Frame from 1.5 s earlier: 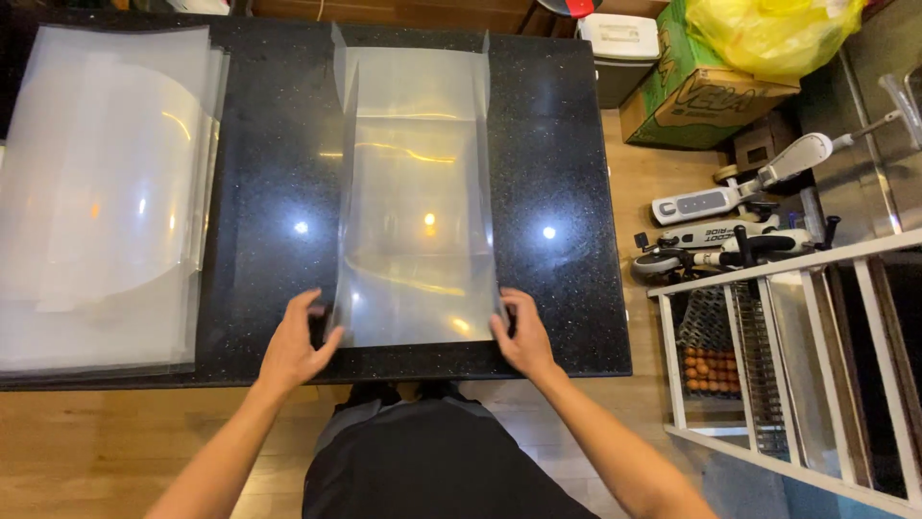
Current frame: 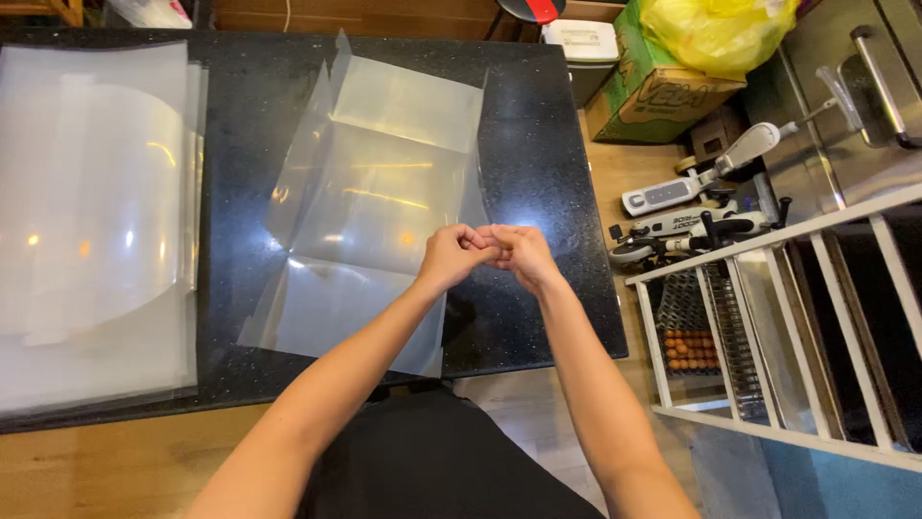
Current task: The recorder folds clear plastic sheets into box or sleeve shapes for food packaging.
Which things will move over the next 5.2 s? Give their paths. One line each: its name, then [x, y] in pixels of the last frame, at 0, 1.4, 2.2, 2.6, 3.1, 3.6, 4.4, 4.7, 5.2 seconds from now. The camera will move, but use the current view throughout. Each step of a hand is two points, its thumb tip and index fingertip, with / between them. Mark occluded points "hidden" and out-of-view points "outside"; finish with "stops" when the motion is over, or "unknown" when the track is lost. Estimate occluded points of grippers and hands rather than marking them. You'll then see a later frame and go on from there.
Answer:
creased clear plastic box sheet: [377, 209] [390, 217] [392, 223] [400, 222] [410, 226] [418, 244] [400, 243] [397, 239] [393, 239]
left hand: [495, 250]/[478, 248] [481, 245]/[470, 246] [463, 249]/[477, 233] [483, 250]/[482, 237] [477, 251]/[467, 244] [439, 258]/[439, 252] [465, 221]/[458, 207] [465, 212]/[455, 168] [481, 207]/[448, 152]
right hand: [495, 227]/[477, 234] [488, 240]/[489, 240] [484, 238]/[497, 242] [480, 246]/[496, 231] [501, 235]/[508, 223] [524, 236]/[523, 229] [511, 248]/[511, 242] [500, 254]/[504, 238] [494, 253]/[481, 266]

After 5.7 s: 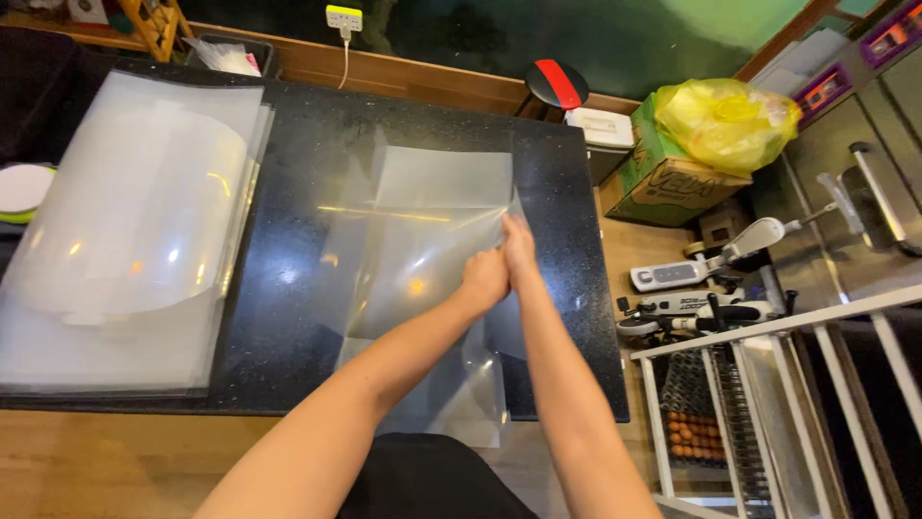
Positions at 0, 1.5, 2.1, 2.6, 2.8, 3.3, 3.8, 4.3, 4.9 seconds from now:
creased clear plastic box sheet: [429, 285] [447, 280] [463, 274] [469, 279] [464, 277] [462, 283] [455, 298] [451, 308] [448, 308]
thin translucent protective film: [487, 267] [504, 269] [510, 270] [487, 288] [481, 288] [467, 286] [489, 289] [497, 296] [501, 295]
left hand: [500, 266]/[499, 262] [504, 262]/[504, 274] [506, 278]/[498, 282] [472, 297]/[461, 297] [460, 299]/[449, 301] [448, 295]/[437, 299] [515, 242]/[520, 210] [541, 235]/[538, 233] [550, 253]/[543, 245]
right hand: [506, 215]/[501, 213] [546, 230]/[534, 219] [543, 220]/[537, 211] [575, 196]/[577, 187] [589, 193]/[584, 181] [569, 202]/[581, 197] [528, 222]/[535, 213] [532, 238]/[527, 222] [518, 253]/[529, 226]

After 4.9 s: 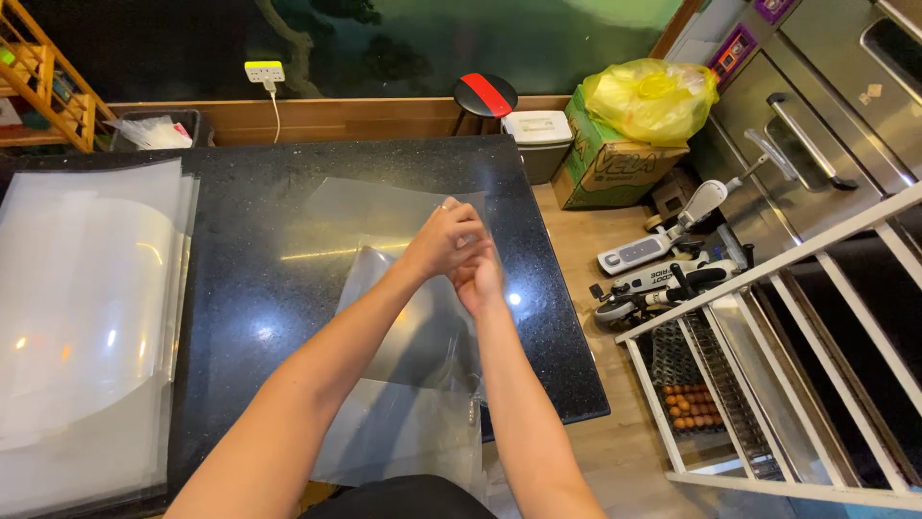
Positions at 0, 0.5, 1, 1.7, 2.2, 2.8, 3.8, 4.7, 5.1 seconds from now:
creased clear plastic box sheet: [406, 320] [407, 321] [422, 321] [424, 331] [444, 330] [438, 323] [424, 309] [417, 305] [417, 301]
thin translucent protective film: [455, 296] [456, 296] [451, 305] [443, 336] [447, 351] [441, 351] [401, 325] [394, 325] [385, 321]
left hand: [488, 244]/[479, 238] [476, 246]/[476, 239] [444, 251]/[417, 232] [424, 296]/[423, 287] [417, 328]/[420, 317] [412, 334]/[411, 332] [366, 310]/[377, 308] [360, 297]/[370, 297] [347, 275]/[368, 291]
right hand: [466, 252]/[471, 223] [439, 280]/[453, 262] [449, 320]/[475, 296] [417, 256]/[436, 235] [406, 218]/[417, 204] [391, 193]/[387, 183] [379, 202]/[380, 197] [378, 180]/[377, 186] [355, 265]/[355, 279]

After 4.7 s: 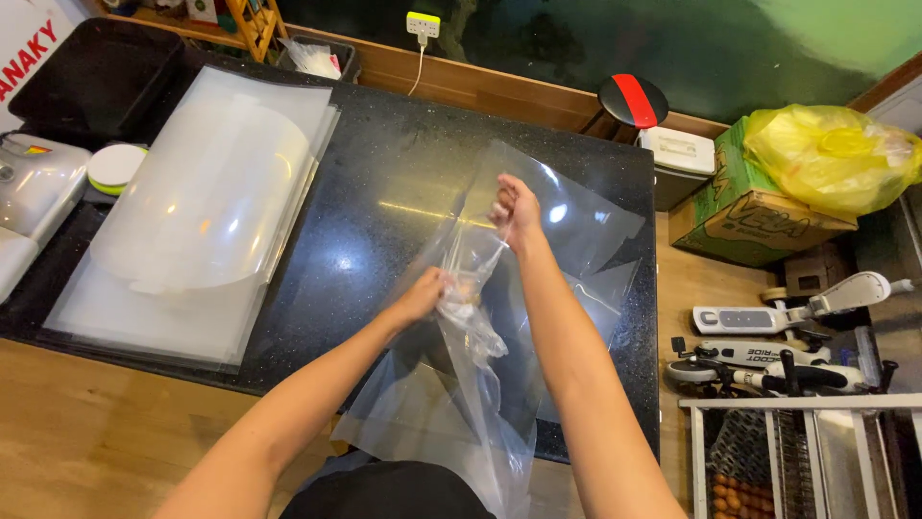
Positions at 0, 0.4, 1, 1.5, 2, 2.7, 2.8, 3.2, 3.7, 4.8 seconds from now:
creased clear plastic box sheet: [497, 310] [497, 305] [498, 302] [504, 294] [493, 287] [481, 286] [481, 286] [488, 290] [500, 288] [492, 289]
thin translucent protective film: [468, 320] [462, 313] [470, 321] [469, 324] [460, 319] [457, 313] [457, 313] [462, 319] [459, 316] [439, 321]
left hand: [447, 282]/[455, 285] [443, 257]/[456, 279] [444, 249]/[441, 255] [451, 253]/[448, 255] [449, 250]/[446, 252] [445, 254]/[438, 255] [444, 256]/[436, 258] [444, 259]/[437, 262] [444, 263]/[432, 267] [415, 235]/[391, 238]
right hand: [505, 177]/[501, 183] [451, 249]/[447, 262] [464, 234]/[458, 228] [452, 198]/[453, 204] [462, 177]/[463, 195] [476, 175]/[462, 182] [476, 171]/[464, 188] [489, 166]/[476, 195] [458, 175]/[461, 173] [419, 254]/[417, 249]

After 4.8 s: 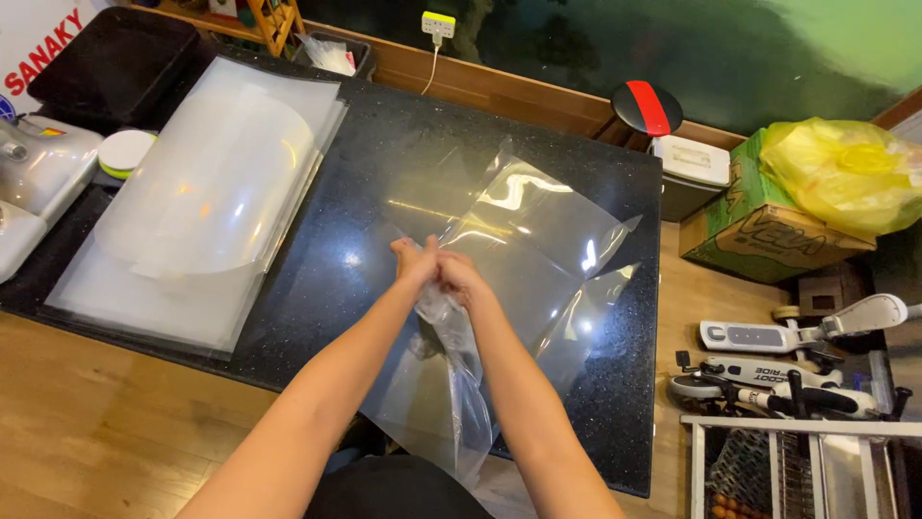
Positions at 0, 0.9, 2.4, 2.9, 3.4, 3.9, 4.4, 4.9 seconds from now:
creased clear plastic box sheet: [504, 296] [511, 300] [518, 309] [516, 311] [512, 309] [509, 308] [515, 310] [524, 312]
thin translucent protective film: [449, 324] [401, 375] [444, 393] [444, 394] [432, 380] [427, 374] [400, 353] [340, 331]
left hand: [431, 238]/[406, 239] [394, 388]/[365, 378] [440, 353]/[436, 363] [455, 366]/[445, 364] [448, 353]/[443, 358] [434, 342]/[432, 354] [395, 318]/[412, 324] [323, 293]/[348, 297]
right hand: [434, 256]/[432, 251] [391, 234]/[444, 245] [484, 432]/[494, 448] [475, 449]/[488, 463] [466, 441]/[483, 446] [479, 449]/[480, 439] [431, 388]/[435, 374] [379, 392]/[400, 344]

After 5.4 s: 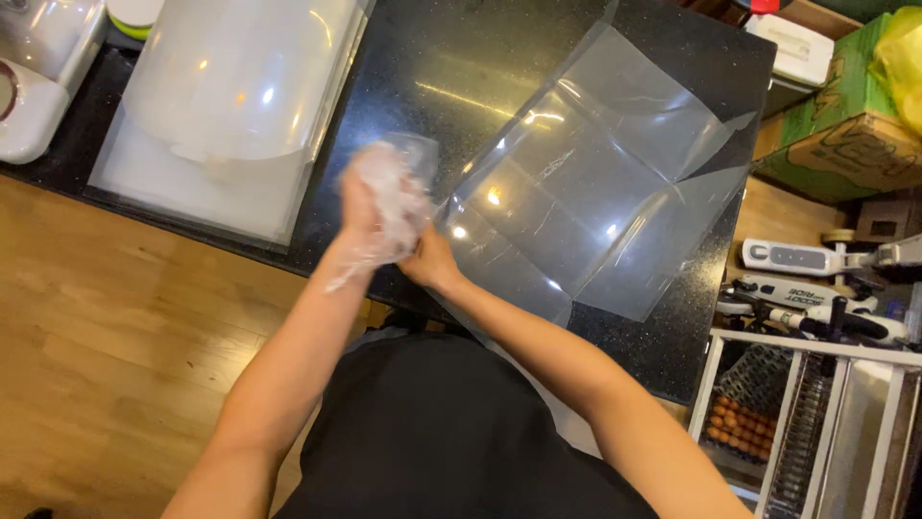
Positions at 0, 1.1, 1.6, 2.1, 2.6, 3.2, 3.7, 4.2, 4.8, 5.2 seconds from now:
creased clear plastic box sheet: [569, 209] [562, 202] [558, 201] [549, 203] stops
thin translucent protective film: [389, 199] [371, 141] [370, 139] [379, 164] [412, 163] [409, 196] hidden hidden outside outside
left hand: [366, 150]/[394, 161] [348, 91]/[362, 110] [352, 94]/[372, 107] [377, 130]/[369, 102] [382, 156]/[411, 146] [388, 161]/[390, 158] [393, 178]/[386, 164] [310, 141]/[313, 135] [284, 171]/[288, 164] [306, 203]/[311, 202]
right hand: [388, 250]/[406, 225] [427, 191]/[417, 191] [421, 190]/[413, 196] [398, 187]/[405, 189] [393, 164]/[404, 126] [404, 148]/[358, 156] [405, 156]/[399, 187] [431, 76]/[444, 127] outside outside

